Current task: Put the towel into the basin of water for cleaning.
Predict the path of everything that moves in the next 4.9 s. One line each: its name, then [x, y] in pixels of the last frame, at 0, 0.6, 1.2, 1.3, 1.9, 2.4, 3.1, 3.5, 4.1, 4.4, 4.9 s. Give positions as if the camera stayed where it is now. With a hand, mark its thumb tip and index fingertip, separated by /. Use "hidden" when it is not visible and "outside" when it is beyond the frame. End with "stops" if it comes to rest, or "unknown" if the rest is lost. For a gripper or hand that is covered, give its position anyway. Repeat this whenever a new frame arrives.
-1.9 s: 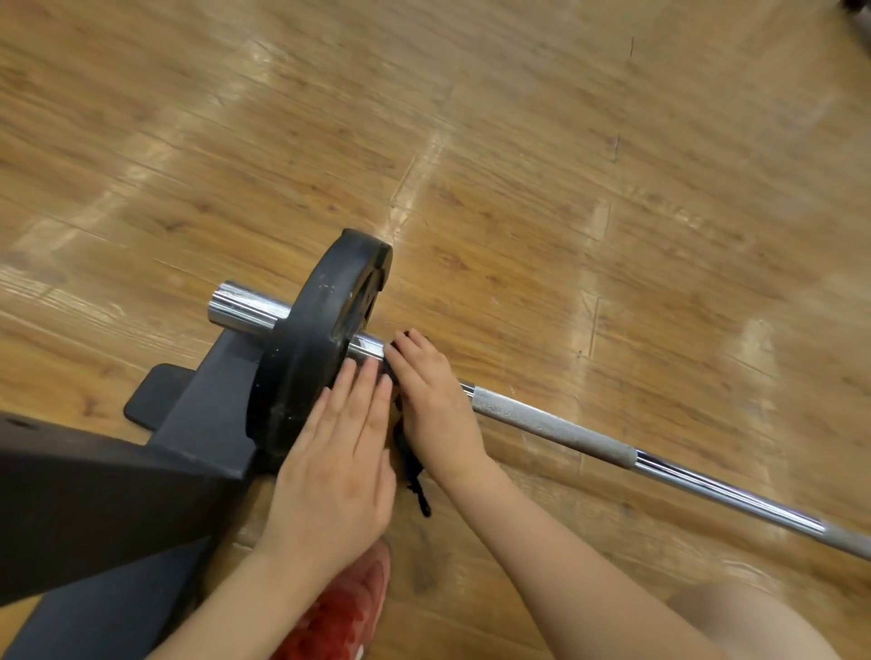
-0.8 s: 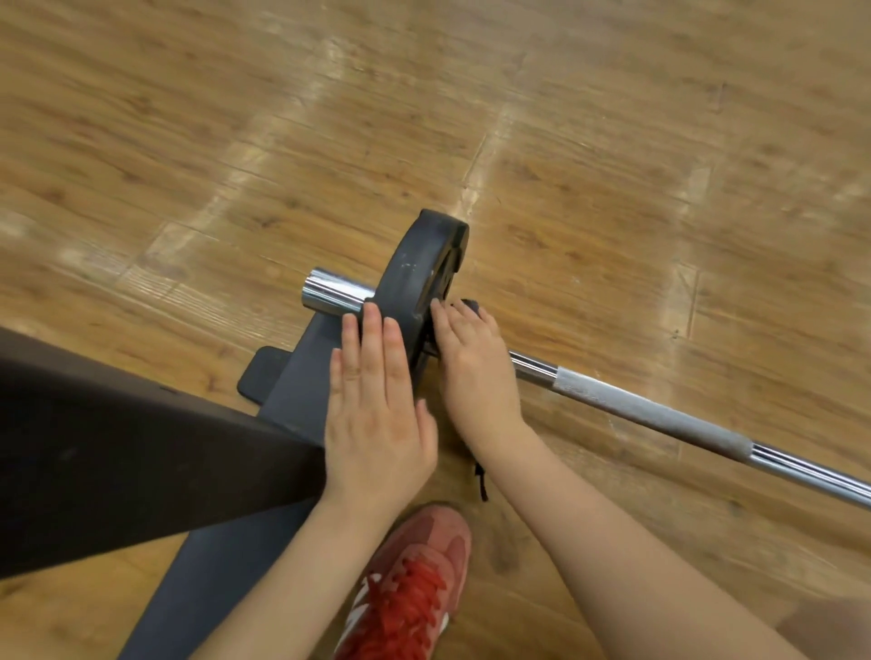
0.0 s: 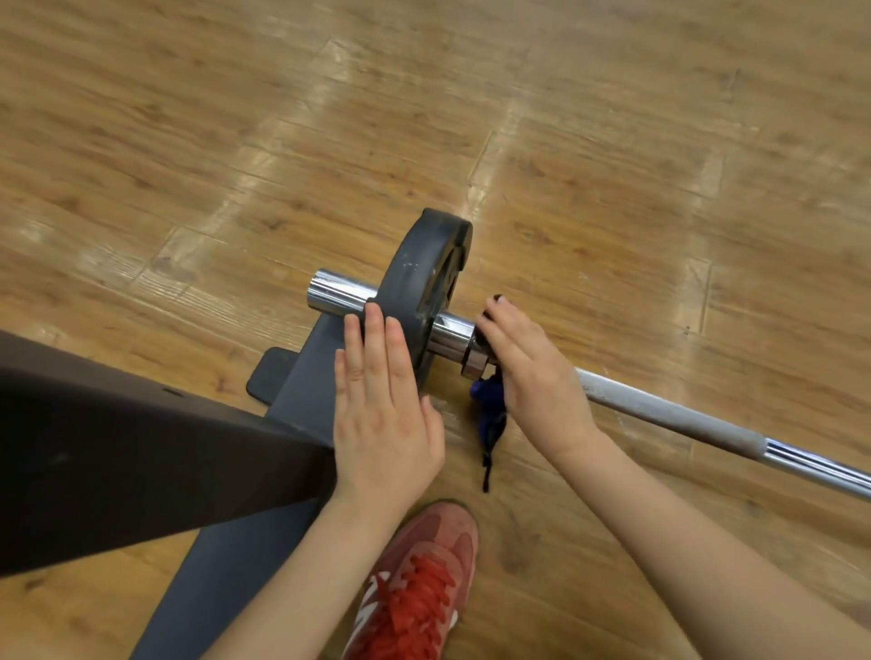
black and blue towel: [490, 388] [495, 395] [513, 404] [516, 401] [470, 371] [513, 350] [444, 157] [341, 262] [323, 281] [324, 274] [343, 266]
left hand: [418, 392]/[381, 310] [421, 393]/[381, 312] [478, 412]/[476, 340] [478, 416]/[475, 345] [409, 392]/[393, 310] [409, 382]/[369, 311] [410, 296]/[348, 251] [397, 308]/[334, 272] [393, 307]/[340, 268] stops
right hand: [506, 353]/[478, 323] [527, 403]/[502, 337] [545, 394]/[523, 349] [549, 415]/[529, 360] [475, 369]/[472, 314] [539, 291]/[479, 250] [412, 97]/[357, 108] [357, 256]/[331, 286] [342, 266]/[322, 299] [340, 258]/[316, 295] [362, 287]/[346, 318]

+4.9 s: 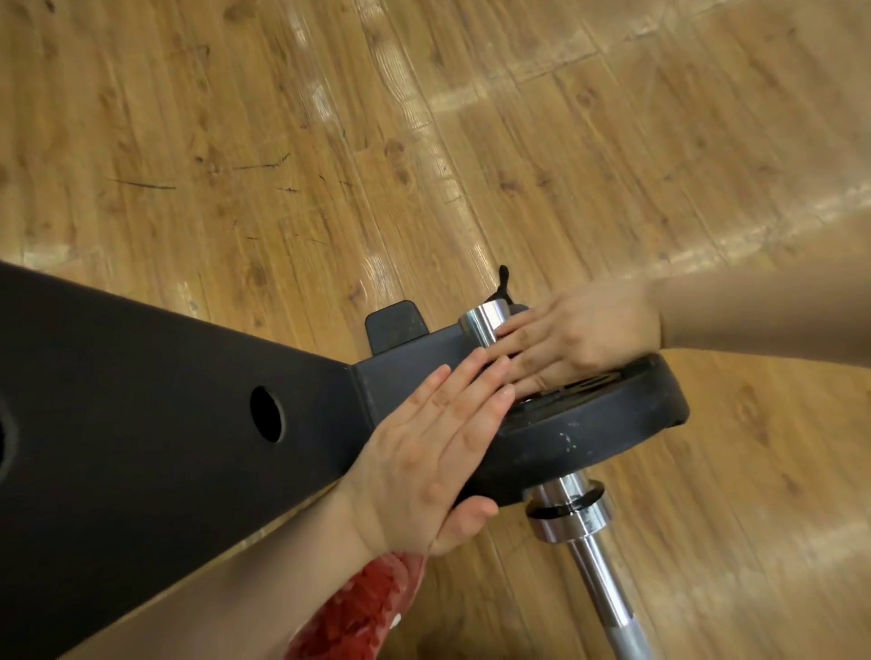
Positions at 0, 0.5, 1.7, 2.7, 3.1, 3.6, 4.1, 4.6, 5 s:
black and blue towel: [517, 327] [486, 326] [682, 282] outside outside hidden outside outside outside
left hand: [509, 478]/[509, 371] [512, 467]/[512, 369] [566, 458]/[575, 359] outside outside unknown
right hand: [515, 365]/[476, 373] [514, 335]/[470, 354] [733, 307]/[665, 260] outside unknown

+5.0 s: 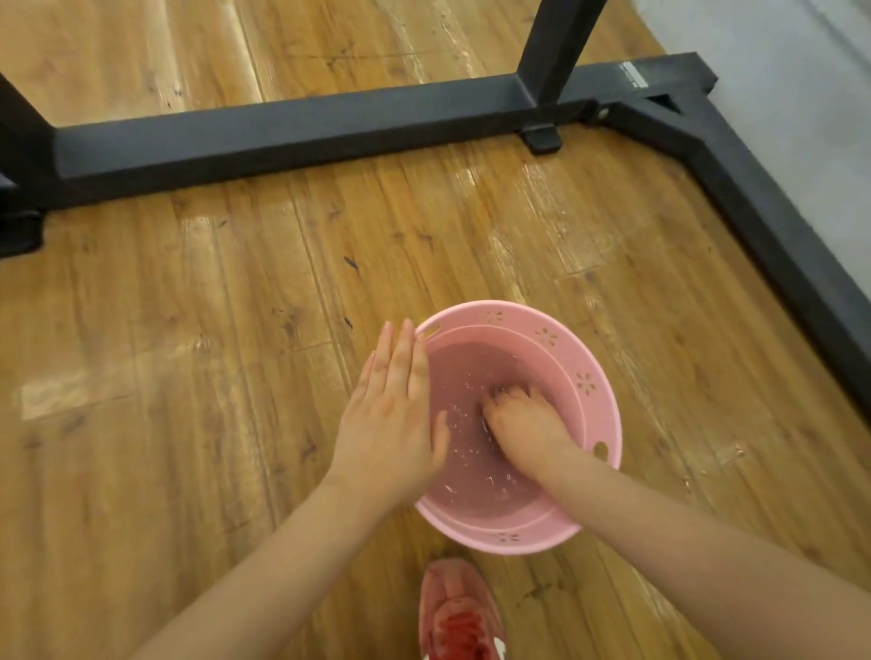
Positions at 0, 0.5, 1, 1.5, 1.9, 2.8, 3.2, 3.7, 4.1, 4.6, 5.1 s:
black and blue towel: [490, 412] [502, 402] [504, 426] [506, 434] [524, 430] [521, 426] [521, 427] [508, 438] [511, 437] [516, 438] [525, 445]
right hand: [502, 413]/[486, 390] [521, 384]/[493, 369] [502, 414]/[507, 375] [490, 423]/[504, 385] [543, 374]/[533, 382] [517, 410]/[530, 379] [502, 426]/[520, 400] [507, 402]/[500, 385] [480, 430]/[495, 391] [492, 426]/[509, 420] [499, 384]/[514, 416]

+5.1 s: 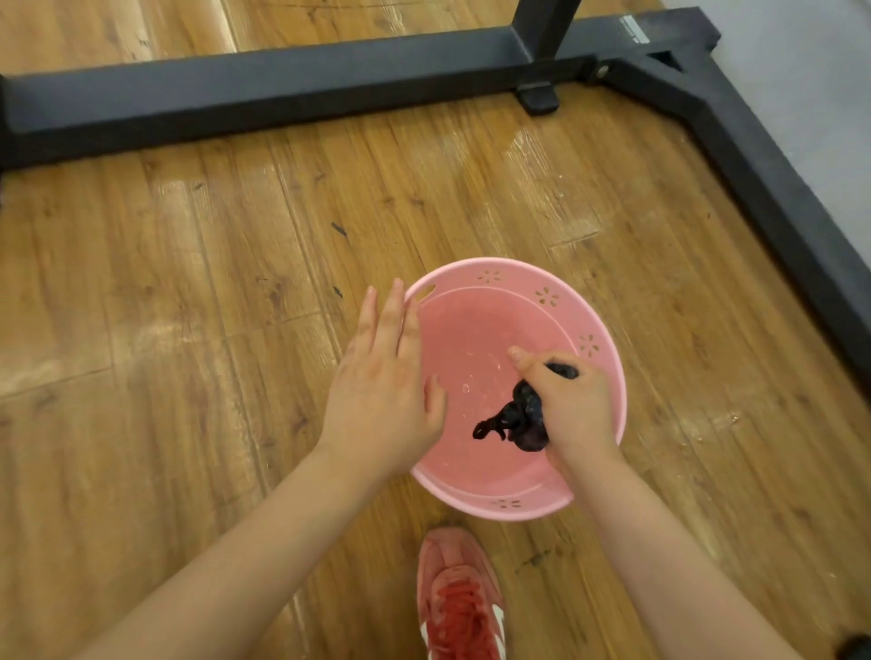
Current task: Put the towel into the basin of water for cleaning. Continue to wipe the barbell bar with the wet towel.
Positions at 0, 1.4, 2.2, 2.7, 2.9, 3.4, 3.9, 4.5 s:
black and blue towel: [529, 408] [544, 381] [539, 368] [530, 363] [529, 371] [333, 294] outside outside
left hand: [432, 369]/[399, 301] [431, 370]/[398, 301] [431, 371]/[399, 302] [430, 373]/[402, 302] [430, 375]/[402, 304] [254, 406]/[230, 345] outside outside
right hand: [501, 345]/[518, 379] [501, 358]/[526, 356] [503, 341]/[525, 339] [495, 370]/[511, 325] [494, 383]/[517, 318] [323, 321]/[296, 260] outside outside

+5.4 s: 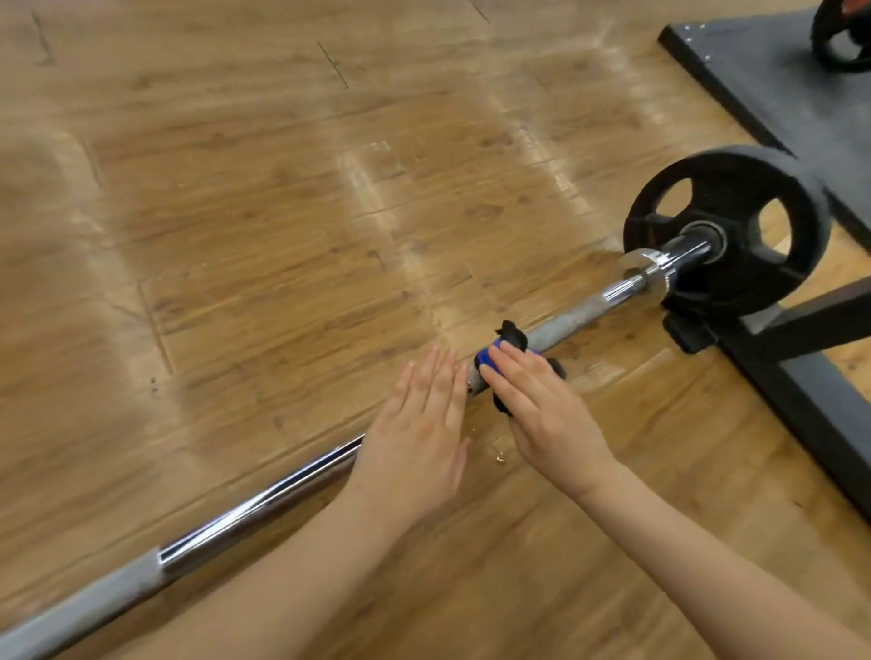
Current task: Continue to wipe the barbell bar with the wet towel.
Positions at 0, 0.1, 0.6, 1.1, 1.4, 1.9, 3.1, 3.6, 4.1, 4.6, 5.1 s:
black and blue towel: [506, 362] [515, 360] [503, 367] [517, 357] [516, 359] [503, 356] [551, 336] [517, 351] [536, 348] [543, 334] [562, 340]
left hand: [462, 442]/[446, 368] [464, 437]/[444, 369] [465, 433]/[445, 364] [465, 429]/[444, 359] [465, 429]/[443, 360] [461, 426]/[442, 358] [462, 425]/[443, 359] [463, 424]/[443, 357] [465, 424]/[443, 358] stops
right hand: [509, 387]/[485, 356] [526, 383]/[494, 359] [517, 387]/[488, 354] [538, 377]/[511, 352] [535, 374]/[506, 349] [535, 380]/[506, 346] [573, 366]/[549, 329] [542, 375]/[513, 339] [551, 379]/[525, 343] [559, 362]/[533, 321] [569, 363]/[552, 322]

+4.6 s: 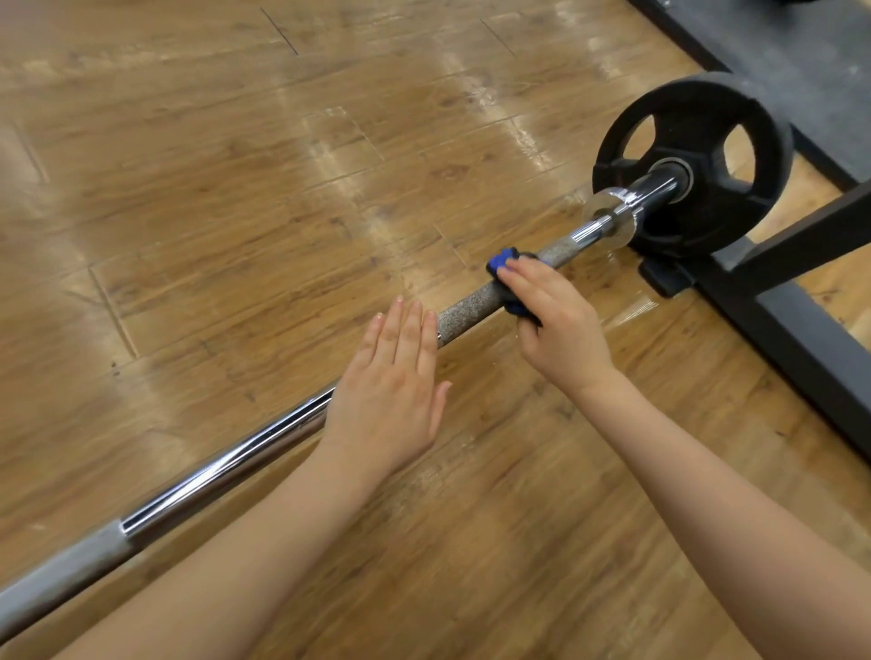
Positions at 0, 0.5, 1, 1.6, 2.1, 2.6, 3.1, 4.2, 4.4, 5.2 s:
black and blue towel: [512, 279] [531, 282] [547, 267] [517, 298] [516, 298] [508, 308] [525, 302] [473, 314] [505, 287] [478, 303]
left hand: [442, 372]/[412, 309] [442, 371]/[412, 309] [443, 374]/[413, 308] [447, 373]/[415, 305] [447, 373]/[415, 305] [440, 373]/[412, 308] [462, 361]/[425, 313] [421, 352]/[410, 342] [438, 358]/[410, 334] [437, 367]/[410, 323]
right hand: [530, 306]/[501, 267] [540, 304]/[520, 265] [548, 291]/[531, 254] [528, 331]/[504, 288] [525, 332]/[500, 290] [513, 344]/[494, 298] [529, 333]/[516, 287] [486, 347]/[458, 305] [524, 321]/[498, 280] [501, 332]/[469, 292]

